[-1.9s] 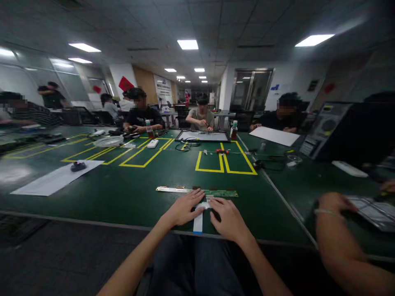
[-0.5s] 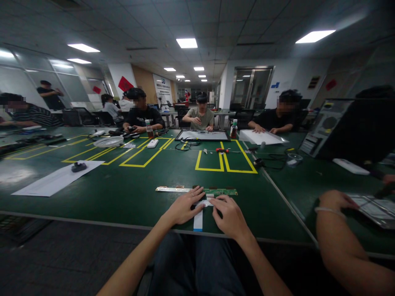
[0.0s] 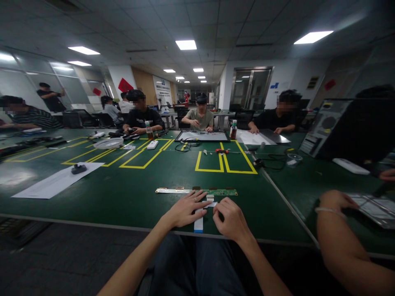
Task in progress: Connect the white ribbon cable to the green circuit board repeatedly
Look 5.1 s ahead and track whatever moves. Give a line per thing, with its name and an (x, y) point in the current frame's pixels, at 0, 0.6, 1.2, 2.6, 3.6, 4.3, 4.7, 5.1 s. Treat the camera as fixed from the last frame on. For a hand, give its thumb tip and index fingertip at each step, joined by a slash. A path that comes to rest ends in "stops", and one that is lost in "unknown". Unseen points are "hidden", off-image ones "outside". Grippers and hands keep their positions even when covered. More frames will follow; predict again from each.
long green circuit board: (196, 192) (148, 192) (92, 200) stops
white ribbon cable: (201, 212) (163, 200) (117, 196) (121, 197) (203, 211) stops
left hand: (206, 213)/(213, 202) (165, 197)/(168, 187) (117, 192)/(116, 188) (122, 194)/(119, 192) (202, 216)/(210, 202) (193, 209)/(193, 192) (128, 194)/(117, 186) (106, 195)/(92, 195)
right hand: (218, 212)/(215, 215) (218, 211)/(215, 215) (218, 211)/(213, 213) (218, 210)/(214, 212) (216, 212)/(208, 207) stops

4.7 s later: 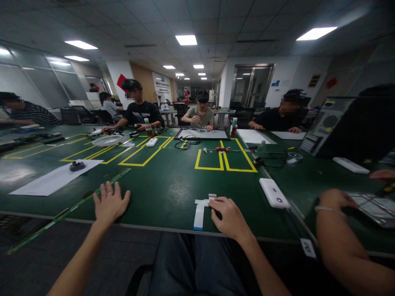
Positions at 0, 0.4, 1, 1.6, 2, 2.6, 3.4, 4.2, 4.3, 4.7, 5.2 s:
long green circuit board: (90, 196) (91, 196) (134, 192) (188, 190) (191, 190) (197, 192) stops
left hand: (128, 191)/(116, 184) (105, 192)/(91, 192) (144, 196)/(141, 186) (193, 199)/(195, 188) (194, 199)/(198, 191) (200, 209)/(204, 194) (205, 209)/(209, 194) (205, 206)/(209, 194) stops

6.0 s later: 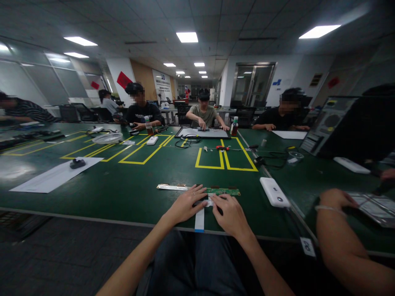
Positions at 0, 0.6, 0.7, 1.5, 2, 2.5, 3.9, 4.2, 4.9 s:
long green circuit board: (198, 190) (196, 189) (191, 188) (79, 196) (79, 196) (73, 198) (71, 200) (71, 200) (76, 198)
white ribbon cable: (201, 212) (202, 211) (200, 209) (102, 192) (101, 192) (108, 192) (202, 208) (201, 211) (201, 211)
left hand: (207, 204)/(211, 195) (207, 209)/(213, 198) (205, 205)/(210, 195) (100, 190)/(100, 185) (99, 189)/(90, 187) (103, 190)/(94, 185) (207, 228)/(213, 208) (154, 193)/(145, 182) (100, 193)/(82, 193)
right hand: (216, 204)/(208, 197) (217, 207)/(212, 208) (217, 207)/(212, 207) (217, 206)/(212, 207) (217, 206)/(212, 206) (217, 206)/(211, 206) (214, 209)/(206, 203) stops

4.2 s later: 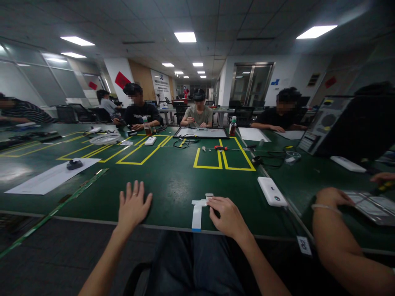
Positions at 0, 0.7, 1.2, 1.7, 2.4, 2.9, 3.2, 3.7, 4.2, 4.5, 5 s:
long green circuit board: (65, 203) (71, 200) (141, 189) (190, 190) (192, 192) stops
left hand: (151, 194)/(142, 183) (96, 195)/(78, 195) (151, 196)/(148, 185) (197, 202)/(198, 187) (198, 211)/(203, 194) (199, 215)/(204, 193) stops

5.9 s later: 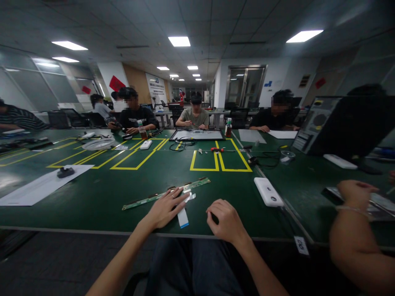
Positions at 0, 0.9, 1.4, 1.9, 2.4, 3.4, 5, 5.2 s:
long green circuit board: (170, 193) (72, 207) (71, 207) (73, 207) (72, 206) (72, 206) (73, 207) (99, 204)
white ribbon cable: (183, 209) (102, 199) (102, 200) (106, 200) (113, 198) (197, 212) (198, 215) (198, 216)
left hand: (183, 205)/(189, 193) (97, 196)/(92, 190) (98, 197)/(83, 194) (100, 199)/(91, 193) (114, 201)/(112, 197) (198, 232)/(203, 216) (98, 218)/(97, 204) unknown
right hand: (210, 213)/(207, 215) (211, 212)/(206, 215) (210, 210)/(205, 210) (210, 209)/(204, 207) (210, 209)/(204, 207) (209, 211)/(202, 205) (209, 211)/(202, 209) (209, 212)/(202, 209)

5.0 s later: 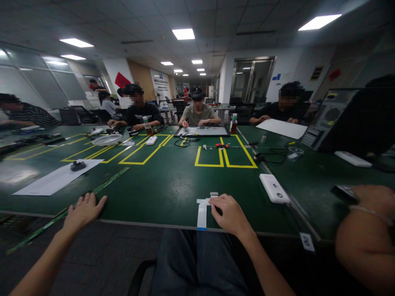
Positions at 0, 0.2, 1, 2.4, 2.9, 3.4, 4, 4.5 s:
long green circuit board: (86, 198) (109, 196) (201, 186) stops
right hand: (213, 206)/(207, 204) (214, 206)/(207, 204) (215, 205)/(208, 201) (216, 203)/(209, 197) stops

